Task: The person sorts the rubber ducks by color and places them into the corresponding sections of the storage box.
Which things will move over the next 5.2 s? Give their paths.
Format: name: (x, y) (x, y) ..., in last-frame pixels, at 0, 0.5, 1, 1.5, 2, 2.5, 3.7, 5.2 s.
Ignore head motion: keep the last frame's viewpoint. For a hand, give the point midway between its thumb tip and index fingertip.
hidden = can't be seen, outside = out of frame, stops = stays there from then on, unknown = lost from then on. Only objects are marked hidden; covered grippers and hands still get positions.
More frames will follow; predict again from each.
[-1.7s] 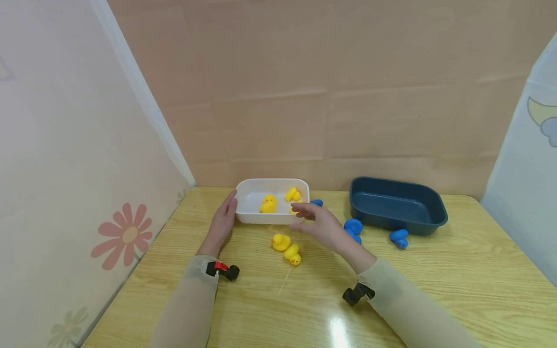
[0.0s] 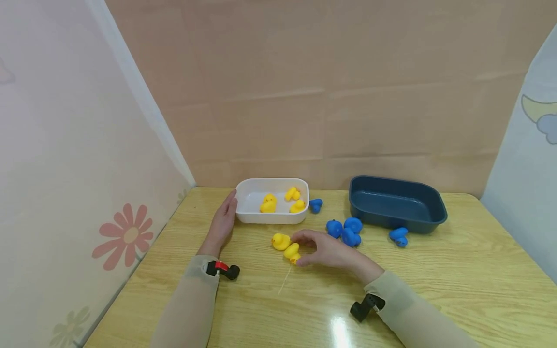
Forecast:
yellow rubber duck: (292, 253) (293, 253) (294, 252) (296, 246) (297, 232) (298, 212) (292, 196) (283, 207)
right hand: (296, 253) (297, 255) (298, 254) (300, 248) (303, 234) (304, 216) (297, 197) (294, 200)

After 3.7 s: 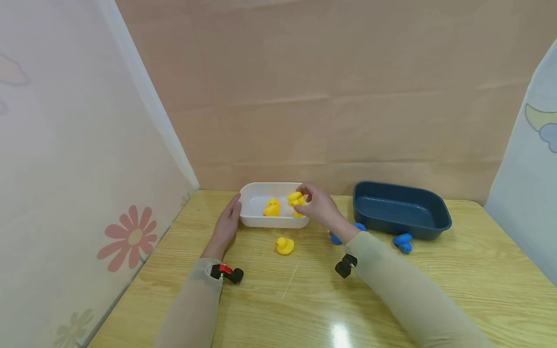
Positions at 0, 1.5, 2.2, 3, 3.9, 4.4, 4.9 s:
yellow rubber duck: (296, 200) (287, 212) stops
right hand: (300, 201) (298, 204) (287, 229) (284, 242) (285, 246) stops

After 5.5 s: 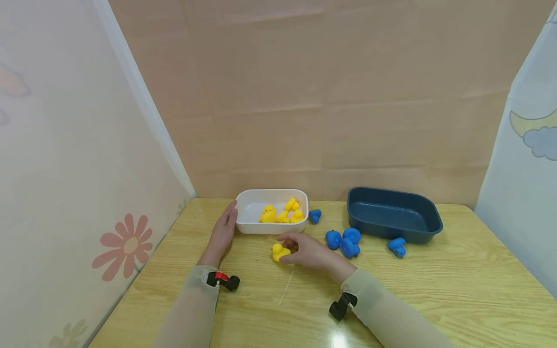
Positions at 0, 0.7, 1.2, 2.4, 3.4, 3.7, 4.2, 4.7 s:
yellow rubber duck: (280, 252) (280, 251) (280, 240) (287, 208) (293, 209) (292, 216) stops
right hand: (280, 253) (281, 252) (281, 242) (288, 210) (293, 206) (300, 204) (314, 206) (330, 205)

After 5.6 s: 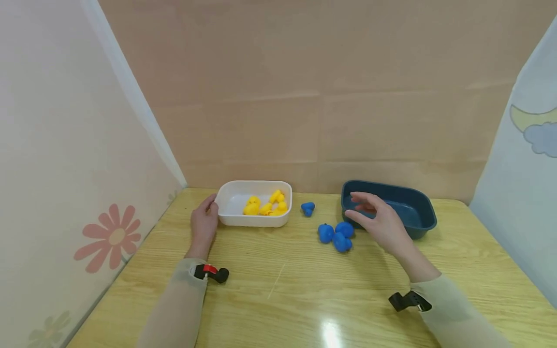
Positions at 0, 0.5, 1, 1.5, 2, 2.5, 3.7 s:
left hand: (216, 199) (214, 198) (213, 196) (220, 196) (235, 193) (266, 192) (324, 204)
right hand: (355, 204) (379, 209) (399, 209) (416, 207) (430, 207) stops

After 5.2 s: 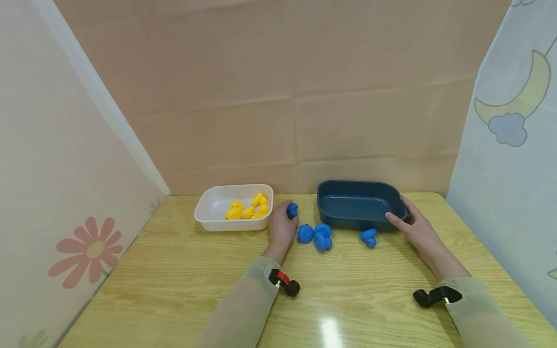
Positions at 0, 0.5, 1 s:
blue rubber duck: (292, 210) (297, 210) (304, 201)
left hand: (298, 211) (303, 211) (312, 203)

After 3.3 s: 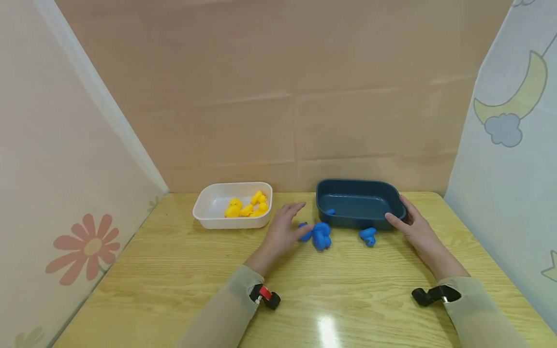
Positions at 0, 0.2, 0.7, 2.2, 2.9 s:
blue rubber duck: (305, 232) (305, 232) (304, 231) (303, 226) (304, 215)
left hand: (314, 215) (314, 222) (312, 230) (311, 227) (310, 216)

